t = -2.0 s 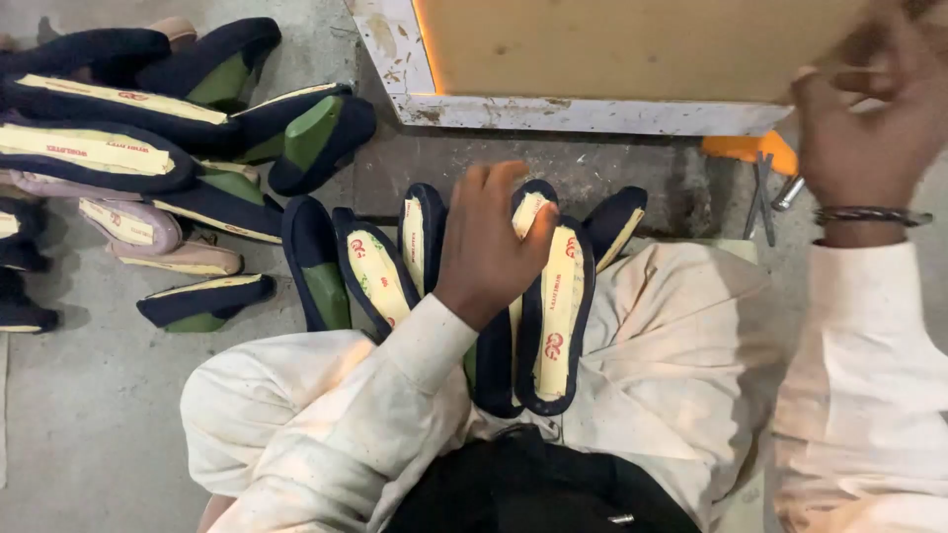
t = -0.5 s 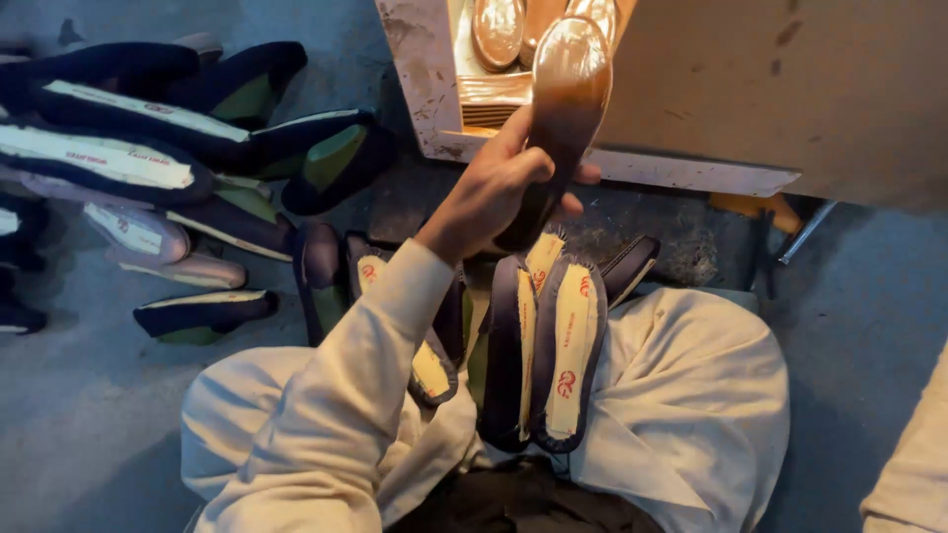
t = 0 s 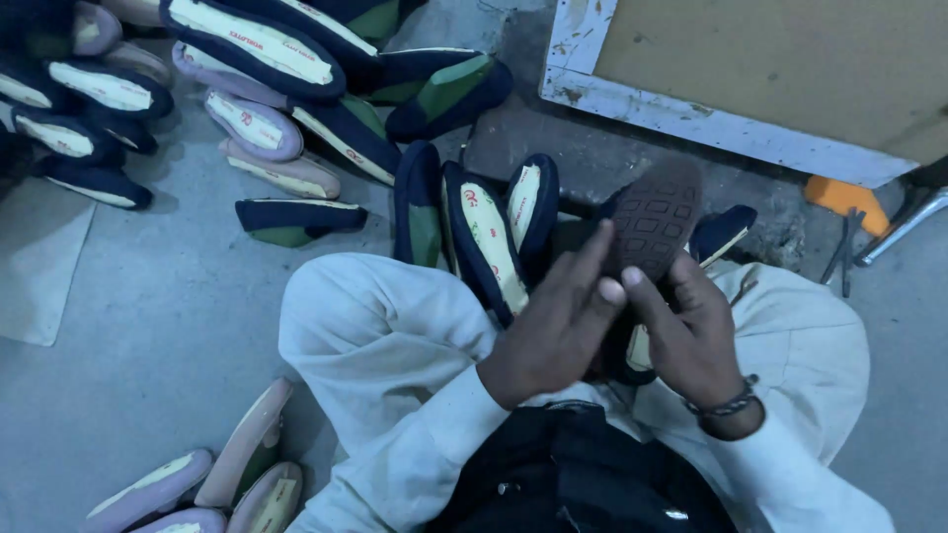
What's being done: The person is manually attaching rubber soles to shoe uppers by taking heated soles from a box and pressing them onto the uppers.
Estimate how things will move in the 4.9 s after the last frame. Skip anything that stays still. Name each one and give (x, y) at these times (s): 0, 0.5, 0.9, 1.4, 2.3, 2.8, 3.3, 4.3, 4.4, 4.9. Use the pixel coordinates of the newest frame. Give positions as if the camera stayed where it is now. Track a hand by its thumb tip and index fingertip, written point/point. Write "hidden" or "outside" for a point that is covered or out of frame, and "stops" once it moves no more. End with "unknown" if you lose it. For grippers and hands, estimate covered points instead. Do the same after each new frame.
brown rubber sole: (646, 244) (606, 334) (528, 338) (410, 367) (403, 378) (394, 393) (444, 372) (407, 375) (407, 375) (414, 380)
navy shoe upper: (486, 244) (484, 242) (375, 327) (342, 371) (378, 361) (379, 382) (404, 373) (390, 374) stops
left hand: (606, 271)/(588, 216) (518, 238)/(442, 201) (365, 278)/(352, 248) (245, 332)/(322, 263) (330, 307)/(339, 270) (323, 319)/(320, 295) (419, 484)/(353, 419) (408, 479)/(367, 399) (407, 479)/(368, 400) (427, 469)/(379, 392)
right hand: (656, 271)/(647, 227) (629, 295)/(609, 281) (531, 304)/(531, 255) (409, 335)/(403, 277) (413, 337)/(405, 277) (396, 359)/(378, 300) (465, 299)/(461, 246) (412, 314)/(412, 273) stops

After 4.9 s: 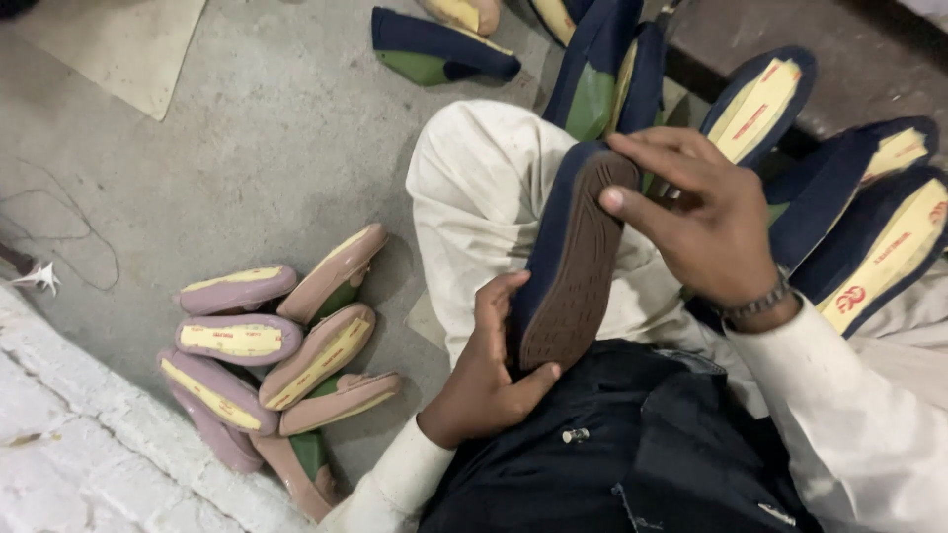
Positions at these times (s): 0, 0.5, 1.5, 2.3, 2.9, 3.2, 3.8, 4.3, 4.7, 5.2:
brown rubber sole: (578, 266) (615, 297) (598, 303) (567, 307) (569, 294) (569, 289) (580, 271) (593, 262) (587, 266) (579, 264)
navy shoe upper: (557, 255) (617, 265) (615, 297) (571, 296) (584, 288) (585, 285) (601, 265) (610, 256) (605, 259) (598, 257)
left hand: (566, 364)/(526, 266) (643, 269)/(630, 168) (591, 179)/(608, 141) (594, 253)/(574, 171) (561, 238)/(561, 201) (576, 210)/(532, 201) (590, 277)/(569, 226) (659, 291)/(572, 237) (617, 264)/(562, 234) (634, 277)/(553, 232)
right hand: (607, 195)/(615, 141) (650, 256)/(666, 243) (675, 194)/(642, 150) (563, 287)/(601, 261) (573, 288)/(597, 234) (574, 203)/(596, 234) (588, 412)/(644, 264) (657, 333)/(671, 277) (623, 360)/(654, 283) (558, 175)/(594, 142)

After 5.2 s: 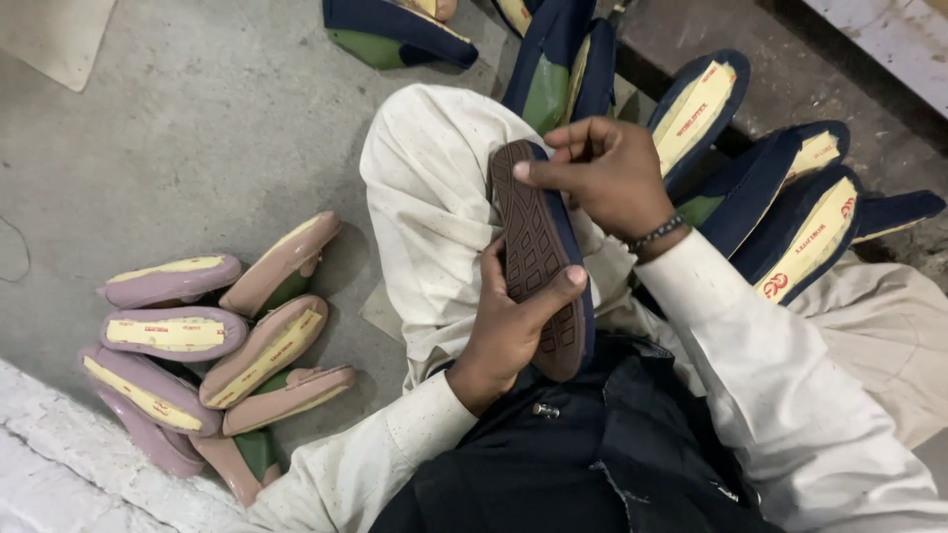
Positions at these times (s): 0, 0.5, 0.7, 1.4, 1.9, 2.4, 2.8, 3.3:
brown rubber sole: (536, 262) (535, 264) (540, 269) (539, 290) (549, 307) (575, 311) (615, 302) (580, 233)
navy shoe upper: (554, 255) (549, 256) (554, 259) (550, 274) (555, 284) (577, 286) (613, 282) (596, 226)
left hand: (587, 274)/(511, 230) (520, 250)/(508, 161) (540, 275)/(520, 162) (561, 279)/(515, 209) (537, 260)/(547, 224) (533, 213)/(548, 251) (600, 177)/(591, 239) (511, 137)/(535, 174)
right hand: (516, 174)/(550, 143) (602, 343)/(600, 283) (590, 343)/(593, 296) (551, 306)/(577, 281) (546, 279)/(566, 249) (620, 218)/(574, 223) (651, 154)/(614, 208) (582, 338)/(618, 212)

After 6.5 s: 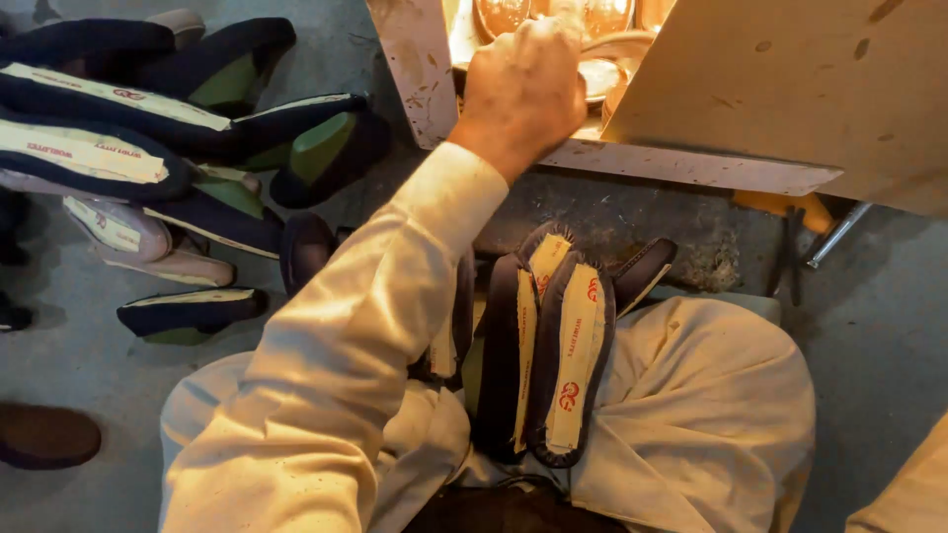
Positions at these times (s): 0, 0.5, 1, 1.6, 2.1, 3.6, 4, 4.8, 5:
brown rubber sole: (600, 62) (514, 285) (604, 437) outside outside outside outside outside outside
navy shoe upper: (504, 355) (504, 355) (483, 369) outside outside outside outside outside outside
left hand: (554, 78)/(556, 45) (549, 375)/(540, 271) (499, 329)/(463, 303) outside/(20, 515) outside/(81, 520) outside outside outside outside

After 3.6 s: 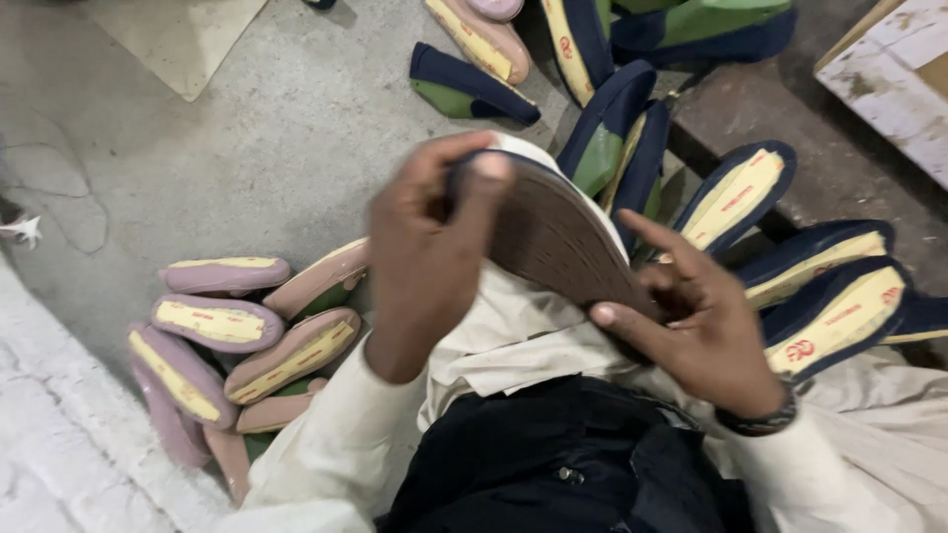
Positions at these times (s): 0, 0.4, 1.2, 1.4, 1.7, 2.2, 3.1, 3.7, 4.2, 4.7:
brown rubber sole: (563, 249) (618, 298) (572, 296) (568, 295) (565, 294) (575, 306) (581, 329) (583, 327) (574, 336) (563, 326)
navy shoe upper: (555, 237) (567, 288) (555, 282) (552, 280) (550, 283) (583, 277) (592, 304) (609, 322) (598, 333) (584, 326)
left hand: (502, 165)/(500, 146) (554, 402)/(521, 297) (541, 392)/(516, 296) (539, 390)/(514, 297) (536, 389)/(514, 300) (598, 281)/(591, 192) (620, 260)/(623, 230) (623, 238)/(623, 190) (609, 266)/(580, 221) (592, 329)/(558, 275)
right hand: (606, 303)/(630, 208) (676, 249)/(706, 189) (612, 239)/(636, 202) (605, 236)/(626, 198) (601, 230)/(613, 192) (602, 282)/(632, 258) (622, 273)/(632, 241) (656, 222)/(639, 197) (621, 255)/(621, 214) (582, 277)/(608, 215)

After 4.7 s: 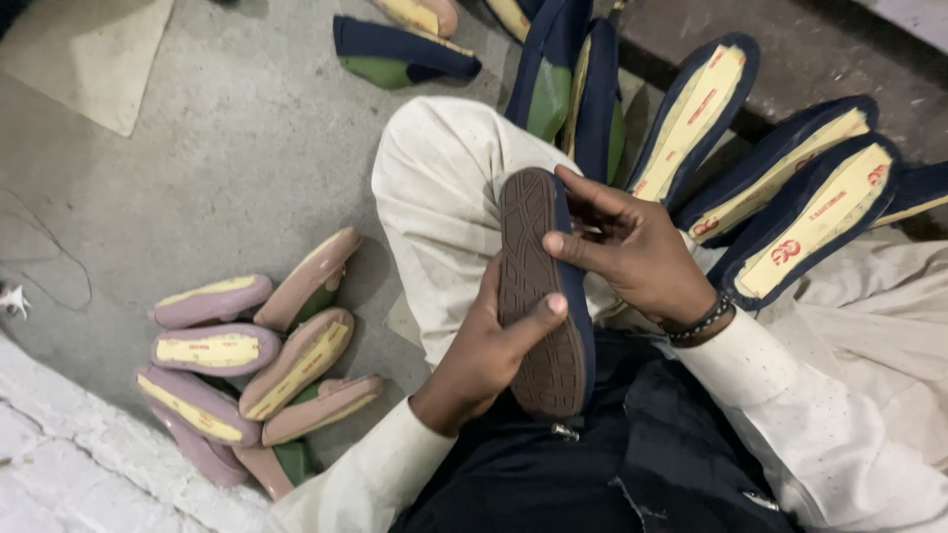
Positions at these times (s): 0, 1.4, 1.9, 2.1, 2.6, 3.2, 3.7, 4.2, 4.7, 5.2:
brown rubber sole: (538, 293) (571, 252) (557, 264) (559, 268) (582, 276) (611, 290) (651, 288) (636, 210) (631, 224) (654, 285)
navy shoe upper: (558, 289) (559, 232) (570, 253) (571, 256) (593, 260) (614, 274) (651, 273) (640, 206) (618, 224) (652, 259)
left hand: (563, 292)/(527, 239) (536, 328)/(524, 225) (564, 263)/(541, 180) (570, 265)/(537, 191) (583, 243)/(577, 204) (606, 215)/(616, 223) (641, 158)/(631, 224) (580, 34)/(553, 142) (650, 190)/(637, 102) (684, 210)/(684, 190)
right hand: (546, 239)/(561, 167) (609, 231)/(600, 148) (607, 326)/(614, 284) (599, 316)/(613, 290) (586, 284)/(602, 247) (605, 254)/(617, 229) (674, 119)/(667, 212) (622, 341)/(645, 234) (612, 358)/(623, 241) (702, 190)/(669, 165)

